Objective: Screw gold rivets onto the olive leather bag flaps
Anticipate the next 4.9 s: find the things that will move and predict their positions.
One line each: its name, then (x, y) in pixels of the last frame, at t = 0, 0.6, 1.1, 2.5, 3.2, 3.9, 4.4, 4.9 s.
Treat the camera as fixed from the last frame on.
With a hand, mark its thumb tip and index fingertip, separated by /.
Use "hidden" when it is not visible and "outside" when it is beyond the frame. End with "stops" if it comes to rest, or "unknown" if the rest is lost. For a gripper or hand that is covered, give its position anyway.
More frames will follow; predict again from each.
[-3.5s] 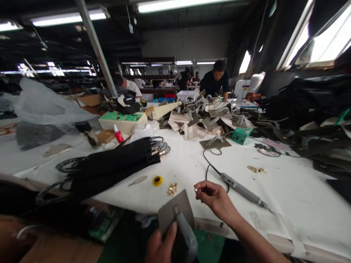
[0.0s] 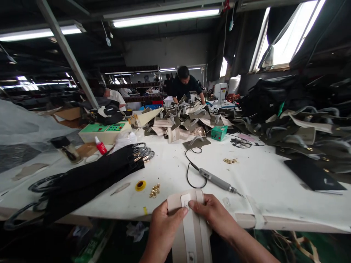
olive leather bag flap with handle and beige lining: (190, 232) (195, 220) (201, 236) (196, 228) (197, 218) (197, 213) stops
left hand: (188, 208)/(185, 199) (192, 204)/(191, 198) (195, 203)/(194, 198) (193, 200)/(193, 197) stops
right hand: (191, 205)/(185, 211) (193, 201)/(194, 207) (196, 200)/(200, 201) (225, 175)/(225, 178) (231, 168)/(229, 169) (254, 162)/(253, 162) (251, 161)/(248, 160) (252, 162)/(250, 161)

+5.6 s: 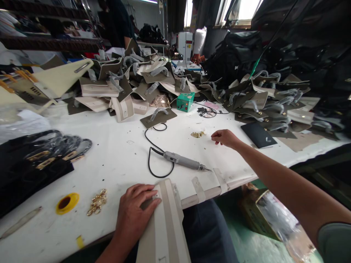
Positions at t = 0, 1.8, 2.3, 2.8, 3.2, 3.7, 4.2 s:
olive leather bag flap with handle and beige lining: (163, 226) (163, 214) (159, 197) (168, 239) (170, 246) stops
left hand: (157, 198)/(157, 194) (165, 208)/(159, 201) (166, 210)/(161, 196) (160, 205)/(157, 198) (161, 204)/(158, 196) stops

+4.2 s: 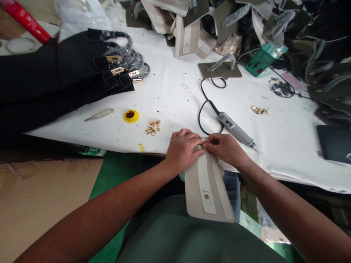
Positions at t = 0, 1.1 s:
grey electric screwdriver: (236, 130) (243, 123)
right hand: (203, 146)/(206, 148) (238, 129)/(239, 122)

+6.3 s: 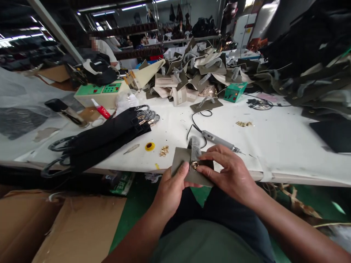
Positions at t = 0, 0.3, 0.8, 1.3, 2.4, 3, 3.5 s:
olive leather bag flap with handle and beige lining: (189, 165) (186, 145) (187, 156) (189, 160) (194, 171) (197, 171) (198, 181)
gold rivet with ring: (195, 165) (198, 164) (198, 163) hidden (198, 196) (199, 195) (203, 212)
left hand: (189, 161)/(193, 159) (192, 166)/(195, 163) (192, 165)/(197, 163) (191, 163)/(197, 165) (190, 158)/(193, 154) (195, 164)/(198, 158) (198, 165)/(203, 162)
right hand: (199, 167)/(197, 161) (200, 168)/(202, 165) (200, 169)/(195, 164) (203, 174)/(192, 169) (222, 166)/(219, 161) (201, 161)/(203, 160) (206, 161)/(201, 162)

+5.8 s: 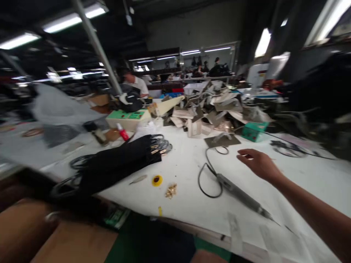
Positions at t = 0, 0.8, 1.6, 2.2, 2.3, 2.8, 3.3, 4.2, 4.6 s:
olive leather bag flap with handle and beige lining: hidden hidden outside (156, 251) (156, 251) (161, 246) (172, 242) (197, 247) outside
gold rivet with ring: hidden hidden hidden hidden hidden (176, 187) (179, 226) (203, 244) (215, 251)

